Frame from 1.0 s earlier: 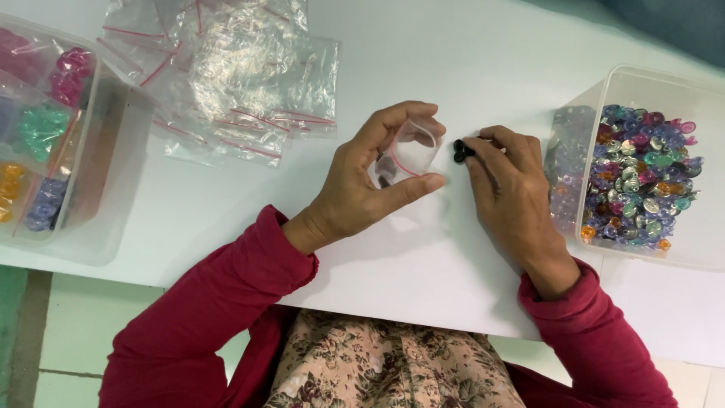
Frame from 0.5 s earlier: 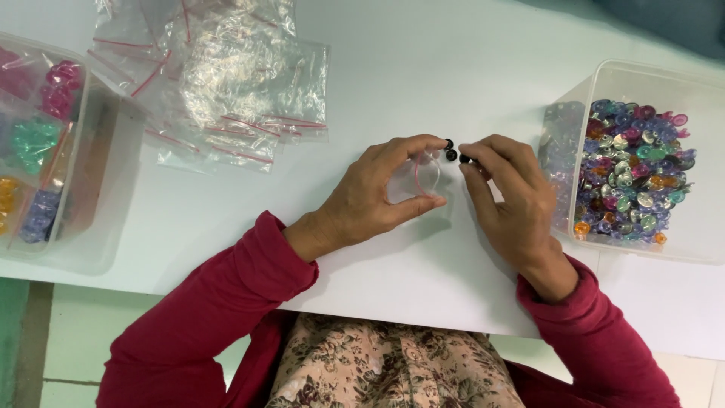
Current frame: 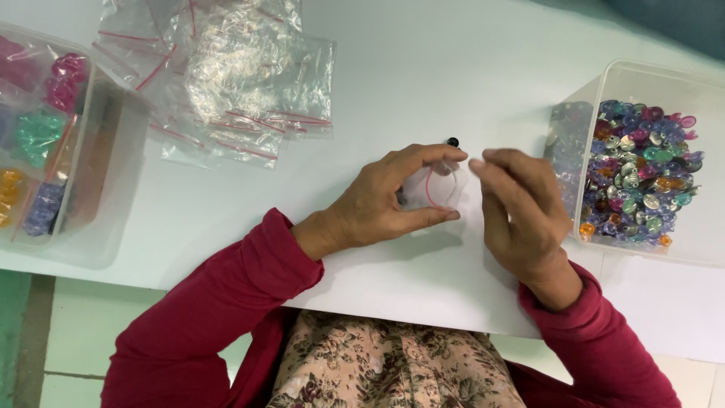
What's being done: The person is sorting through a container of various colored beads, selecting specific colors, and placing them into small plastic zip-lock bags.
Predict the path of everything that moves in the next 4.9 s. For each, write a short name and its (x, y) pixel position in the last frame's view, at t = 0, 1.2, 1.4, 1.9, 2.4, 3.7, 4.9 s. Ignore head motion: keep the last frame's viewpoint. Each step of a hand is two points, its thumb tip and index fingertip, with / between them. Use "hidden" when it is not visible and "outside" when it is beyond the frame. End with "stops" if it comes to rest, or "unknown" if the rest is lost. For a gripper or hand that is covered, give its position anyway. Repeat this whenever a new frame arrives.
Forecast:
small clear zip-lock bag with red seal: (431, 187) (431, 190) (433, 199) (459, 185) (451, 162) (471, 173) (469, 160)
left hand: (452, 217)/(457, 154) (451, 220)/(460, 159) (452, 233)/(469, 166) (412, 149)/(444, 124) (412, 144)/(438, 121) (445, 206)/(456, 150) (442, 186)/(440, 181)
right hand: (491, 170)/(473, 164) (474, 190)/(448, 195) (461, 191)/(446, 194) (467, 179)/(482, 179) (469, 167)/(474, 166) (446, 186)/(449, 183) (457, 179)/(458, 182)

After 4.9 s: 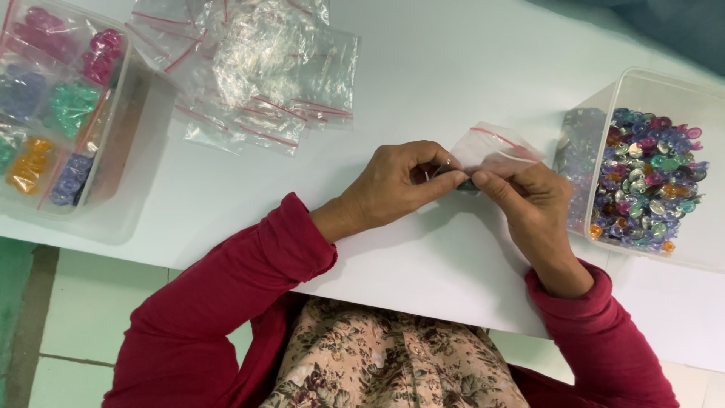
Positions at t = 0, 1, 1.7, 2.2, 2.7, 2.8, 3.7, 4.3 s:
small clear zip-lock bag with red seal: (485, 156) (478, 148) (484, 151) (478, 159) (483, 171) (483, 181) (479, 152) (471, 157)
left hand: (458, 180)/(456, 176) (458, 169)/(452, 175) (461, 177)/(455, 179) (465, 193)/(463, 186) (465, 202)/(462, 195) (466, 204)/(456, 203) (466, 188)/(467, 176) (464, 187)/(456, 179)
right hand: (471, 175)/(472, 178) (478, 164)/(471, 170) (473, 171)/(475, 173) (492, 164)/(489, 159) (455, 188)/(459, 177) (459, 187)/(463, 177) (463, 176)/(469, 150) (490, 153)/(493, 150)

